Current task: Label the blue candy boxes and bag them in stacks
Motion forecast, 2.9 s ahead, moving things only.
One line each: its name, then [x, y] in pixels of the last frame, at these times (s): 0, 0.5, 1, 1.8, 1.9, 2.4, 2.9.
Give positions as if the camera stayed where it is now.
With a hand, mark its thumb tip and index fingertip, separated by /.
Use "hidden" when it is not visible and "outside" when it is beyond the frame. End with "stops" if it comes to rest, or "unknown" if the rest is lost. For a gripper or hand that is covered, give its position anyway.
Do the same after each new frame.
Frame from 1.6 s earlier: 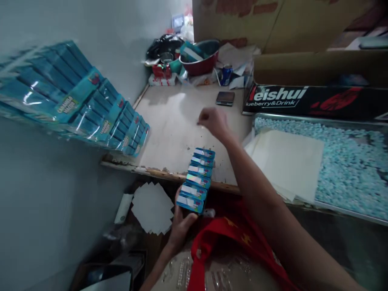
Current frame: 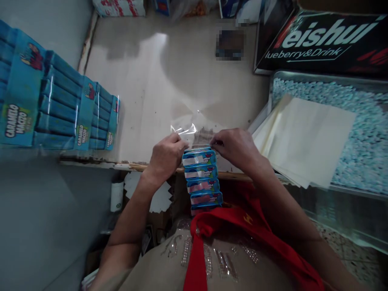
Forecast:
clear plastic bag: [195, 129] [193, 128] [194, 116] [184, 125] [184, 126] [204, 137] [213, 171]
left hand: [185, 147]/[185, 151] [177, 150]/[177, 154] [179, 157]/[182, 152] [176, 163]/[178, 164] [177, 167]/[179, 169] [194, 183]/[193, 185] [209, 223]/[207, 220]
right hand: [213, 144]/[211, 147] [214, 146]/[212, 151] [215, 154]/[208, 155] [213, 155]/[212, 158] [214, 159]/[212, 162] [233, 180]/[230, 185] [247, 220]/[253, 228]

